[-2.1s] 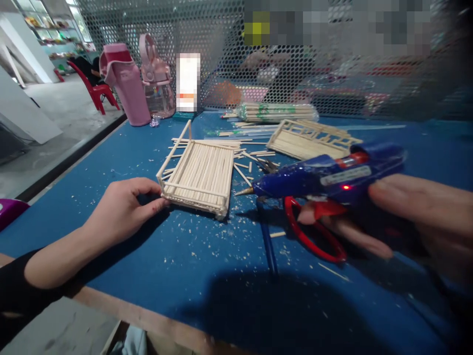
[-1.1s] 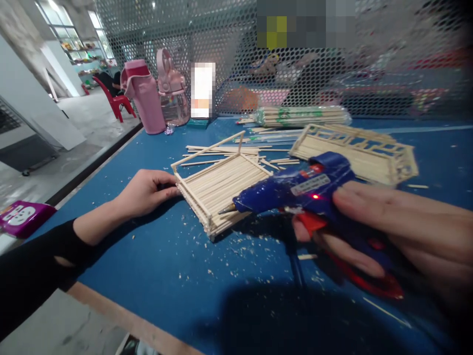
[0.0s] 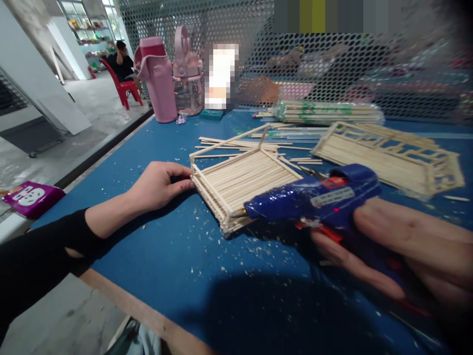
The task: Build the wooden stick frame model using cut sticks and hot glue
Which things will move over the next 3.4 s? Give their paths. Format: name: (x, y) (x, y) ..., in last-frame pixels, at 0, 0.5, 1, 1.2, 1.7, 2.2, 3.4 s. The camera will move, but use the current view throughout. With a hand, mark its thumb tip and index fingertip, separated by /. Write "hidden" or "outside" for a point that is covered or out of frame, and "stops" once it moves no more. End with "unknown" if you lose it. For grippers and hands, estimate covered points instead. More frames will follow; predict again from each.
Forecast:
wooden stick frame model with raised rails: (244, 184) (247, 185) (243, 194) (242, 203) (250, 216) (251, 215) (249, 224)
blue hot glue gun: (325, 202) (338, 212) outside (402, 136) (373, 145) (406, 143) hidden
left hand: (197, 183)/(200, 181) (197, 182)/(201, 181) (197, 191)/(197, 193) (195, 206)/(190, 214) (201, 231)/(195, 234) (201, 231)/(196, 235) (196, 249)/(196, 226)
right hand: (342, 200)/(323, 240) (363, 220)/(335, 253) outside (415, 153)/(404, 139) (379, 157)/(379, 144) (385, 156)/(377, 142) (376, 306)/(320, 276)

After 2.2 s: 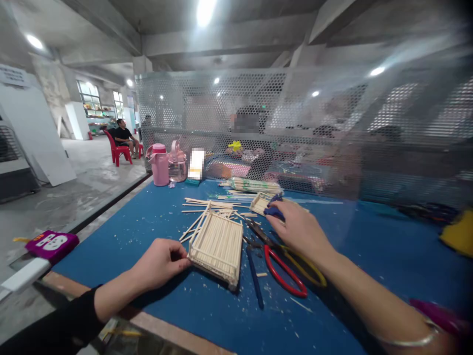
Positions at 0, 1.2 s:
blue hot glue gun: (274, 208) (278, 230)
left hand: (190, 259)/(186, 265) (188, 270)/(187, 255)
right hand: (269, 213)/(269, 207) (258, 271)/(242, 263)

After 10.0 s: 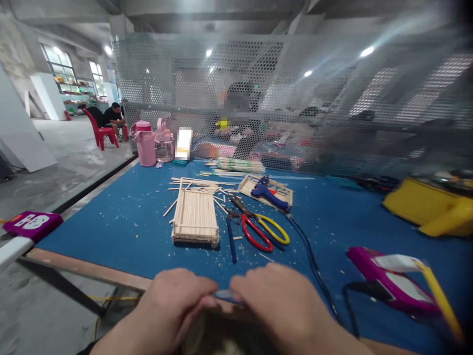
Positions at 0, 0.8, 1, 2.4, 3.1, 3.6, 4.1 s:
blue hot glue gun: (267, 193) (282, 183) (307, 170) (265, 218) (285, 213) (269, 209) (266, 210)
translucent hot glue stick: (224, 293) (196, 274) (198, 255) (222, 279) (236, 269) (247, 282) (245, 282)
left hand: (199, 291)/(209, 291) (207, 270)/(200, 266) (210, 252)/(199, 247) (236, 249)/(239, 244) (247, 262)/(240, 234) (260, 250)/(265, 265) (256, 252)/(258, 266)
right hand: (244, 285)/(231, 278) (281, 187)/(281, 178) (288, 182)/(290, 174) (255, 237)/(264, 215) (271, 231)/(286, 207) (271, 228)/(268, 204) (272, 229)/(269, 206)

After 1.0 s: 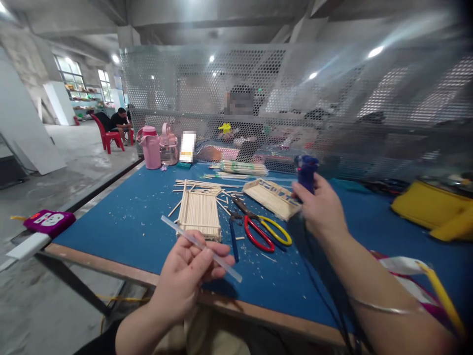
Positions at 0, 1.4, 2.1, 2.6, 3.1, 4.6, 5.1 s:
blue hot glue gun: (307, 173) (265, 218) (285, 213) (270, 210) (267, 211) (303, 183) (274, 188)
translucent hot glue stick: (202, 248) (218, 268) (235, 265) (245, 276) (242, 275) (364, 182) (252, 203)
left hand: (213, 248)/(202, 244) (237, 247)/(239, 241) (248, 258)/(241, 232) (260, 247)/(265, 262) (257, 249)/(259, 264) (171, 227)/(171, 223) (173, 231)/(175, 228)
right hand: (289, 184)/(291, 177) (256, 236)/(265, 215) (272, 231)/(287, 208) (272, 228)/(270, 205) (273, 229)/(270, 207) (305, 176)/(302, 196) (274, 189)/(284, 188)

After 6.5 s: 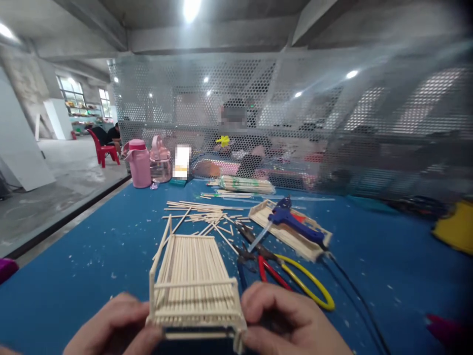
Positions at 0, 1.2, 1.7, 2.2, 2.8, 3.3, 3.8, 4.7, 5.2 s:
wooden stick frame model with raised rails: (194, 281) (199, 272) (199, 269) (199, 267) (195, 265) (195, 265) (197, 268) (201, 268) (195, 266)

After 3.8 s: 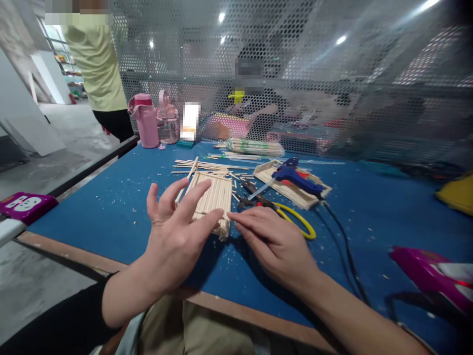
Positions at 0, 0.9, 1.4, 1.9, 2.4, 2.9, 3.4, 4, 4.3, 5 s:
wooden stick frame model with raised rails: (208, 202) (211, 204) (205, 203) (205, 203) (203, 202) (202, 200) (206, 202) (202, 201) (204, 216) (204, 221)
left hand: (210, 219)/(221, 217) (213, 217)/(222, 216) (161, 211)/(156, 183) (153, 202)/(161, 197) (167, 206)/(172, 203) (173, 208)/(177, 206) (175, 222)/(172, 202) (169, 203)/(176, 199) (177, 192)/(181, 185) (161, 209)/(159, 205)
right hand: (240, 223)/(222, 217) (261, 210)/(257, 203) (306, 195)/(296, 212) unknown

